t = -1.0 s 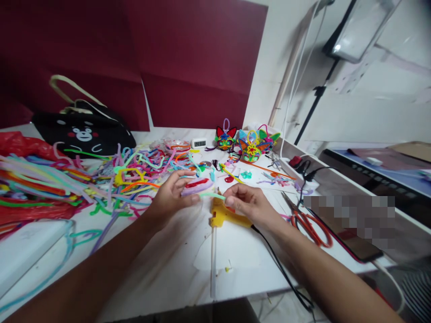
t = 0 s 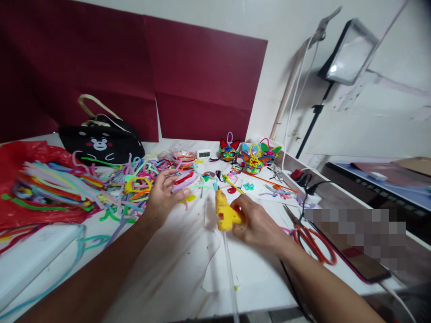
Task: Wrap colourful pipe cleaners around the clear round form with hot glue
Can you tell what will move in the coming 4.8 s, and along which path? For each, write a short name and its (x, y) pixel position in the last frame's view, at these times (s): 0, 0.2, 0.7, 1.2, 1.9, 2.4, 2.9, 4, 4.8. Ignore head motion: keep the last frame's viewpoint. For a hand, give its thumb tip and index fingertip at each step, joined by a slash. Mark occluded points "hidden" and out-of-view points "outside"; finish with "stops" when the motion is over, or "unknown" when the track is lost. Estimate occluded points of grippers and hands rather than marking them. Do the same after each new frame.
clear round form wrapped with pipe cleaners: (184, 182) (187, 184) (190, 186) stops
yellow hot glue gun: (225, 212) (236, 200) (232, 203) (232, 204) (230, 207) (233, 203) (234, 202) (236, 200) (239, 199)
left hand: (192, 188)/(178, 173) (194, 191)/(179, 173) (197, 197)/(181, 174) (198, 198)/(180, 174) (199, 200)/(181, 174) (197, 198)/(181, 174) stops
right hand: (237, 226)/(232, 213) (237, 220)/(239, 201) (239, 227)/(236, 215) (238, 230)/(236, 217) (238, 233)/(240, 220) (239, 229)/(242, 217) (240, 230)/(243, 217) (244, 226)/(248, 217) (245, 226)/(248, 215)

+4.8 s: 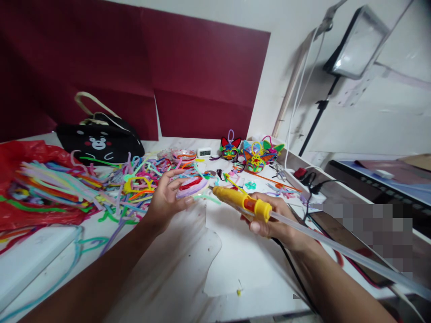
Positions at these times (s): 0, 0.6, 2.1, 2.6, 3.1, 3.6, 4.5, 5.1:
clear round form wrapped with pipe cleaners: (191, 188) (191, 187) (194, 190) (193, 188) (192, 187) (190, 186) (208, 204) (214, 212)
yellow hot glue gun: (242, 202) (243, 204) (239, 214) (243, 209) (245, 202) (228, 215) (232, 230) (232, 230)
left hand: (195, 199)/(183, 174) (193, 199)/(184, 173) (195, 204)/(186, 174) (193, 202)/(185, 172) (192, 200)/(184, 171) (192, 196)/(180, 170) (214, 218)/(200, 184) (216, 227)/(207, 187)
right hand: (249, 231)/(252, 217) (251, 235)/(253, 220) (249, 245)/(250, 228) (253, 239)/(254, 225) (253, 229)/(255, 217) (235, 227)/(237, 216) (234, 210)/(233, 215) (229, 216)/(234, 216)

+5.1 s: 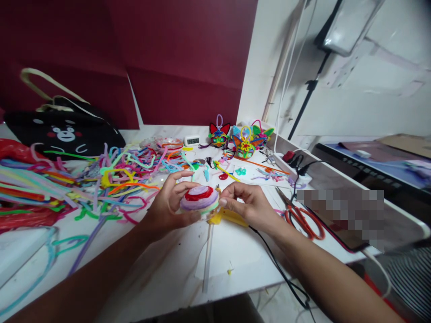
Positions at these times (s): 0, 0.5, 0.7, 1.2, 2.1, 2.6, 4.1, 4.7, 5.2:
clear round form wrapped with pipe cleaners: (200, 200) (201, 204) (201, 206) (200, 208) (204, 191) (200, 197) (198, 199) (198, 201) (199, 197)
left hand: (202, 216)/(192, 176) (199, 222)/(195, 176) (198, 223)/(196, 176) (193, 226)/(194, 173) (200, 205)/(196, 183) (209, 210)/(194, 183) (202, 212)/(191, 174) (202, 213)/(192, 177) (206, 211)/(195, 180)
right hand: (215, 203)/(221, 203) (217, 214)/(227, 200) (217, 213)/(222, 193) (218, 214)/(207, 193) (211, 204)/(213, 183) (206, 205)/(211, 188) (207, 211)/(208, 194) (209, 212)/(214, 195) (209, 207)/(217, 189)

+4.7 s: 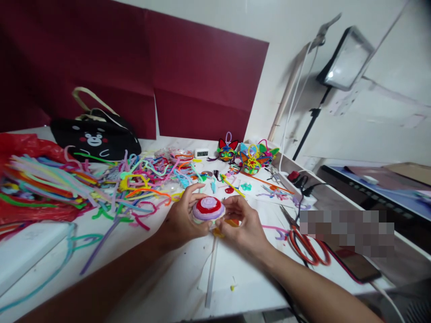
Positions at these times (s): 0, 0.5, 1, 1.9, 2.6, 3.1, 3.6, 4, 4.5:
clear round form wrapped with pipe cleaners: (208, 211) (210, 207) (205, 199) (203, 196) (196, 195) (180, 201) (180, 214) (190, 221) (192, 225)
yellow hot glue gun: (222, 229) (222, 229) (224, 219) (223, 223) (206, 226) (174, 233) stops
left hand: (211, 223)/(204, 187) (215, 220)/(206, 190) (210, 207)/(199, 182) (205, 200)/(197, 182) (198, 208)/(190, 178) (155, 219)/(188, 176) (156, 225)/(190, 192) (168, 232)/(200, 201) (169, 239)/(203, 206)
right hand: (218, 222)/(223, 207) (218, 218)/(226, 201) (227, 222)/(226, 212) (226, 238)/(225, 217) (220, 233)/(221, 217) (193, 187)/(190, 189) (149, 174)/(153, 176) (175, 144)/(180, 148) (160, 168)/(160, 166)

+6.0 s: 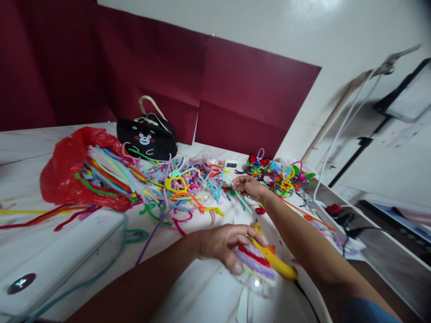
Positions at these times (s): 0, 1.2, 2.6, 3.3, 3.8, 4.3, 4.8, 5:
clear round form wrapped with pipe cleaners: (255, 266) (241, 216) (250, 241) (248, 241) (236, 219) (237, 223) (238, 227) (239, 227)
light green pipe cleaner: (242, 200) (251, 202) (276, 212) (257, 172) hidden hidden hidden hidden
left hand: (239, 287)/(262, 248) (230, 222)/(247, 201) (246, 257)/(259, 229) (238, 253)/(258, 228) (220, 228)/(247, 209) (219, 231)/(246, 215) (219, 235)/(247, 215) (219, 236)/(248, 216)
right hand: (230, 183)/(230, 183) (274, 209)/(273, 208) (296, 214)/(289, 215) (266, 179)/(264, 182) (209, 173)/(207, 173) (176, 189)/(167, 182) (185, 178)/(181, 173) (182, 171)/(182, 171)

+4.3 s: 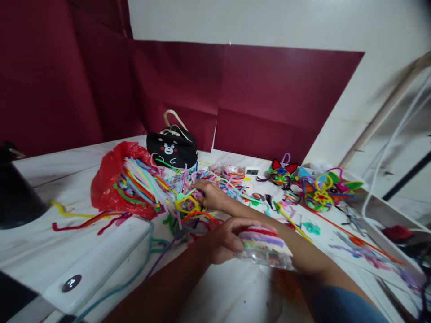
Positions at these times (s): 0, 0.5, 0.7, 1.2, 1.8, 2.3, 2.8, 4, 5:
clear round form wrapped with pipe cleaners: (264, 247) (265, 251) (266, 252) (266, 250) (265, 253) (262, 241) (260, 233) (271, 256) (259, 224)
pale pink pipe cleaner: hidden hidden hidden hidden (221, 171) (222, 171) (240, 175) (252, 159) (284, 184)
left hand: (244, 255)/(274, 237) (243, 259)/(276, 237) (243, 260)/(277, 238) (240, 259)/(275, 235) (243, 260)/(277, 238) (245, 250)/(273, 228) (249, 238)/(265, 208) (257, 264)/(284, 237) (258, 233)/(259, 210)
right hand: (197, 198)/(188, 191) (205, 187)/(202, 182) (202, 180)/(202, 179) (196, 179)/(197, 179) (217, 164)/(220, 163) (234, 155)/(237, 150) (261, 174)/(258, 162) (247, 160)/(245, 161) (296, 181)/(297, 179)

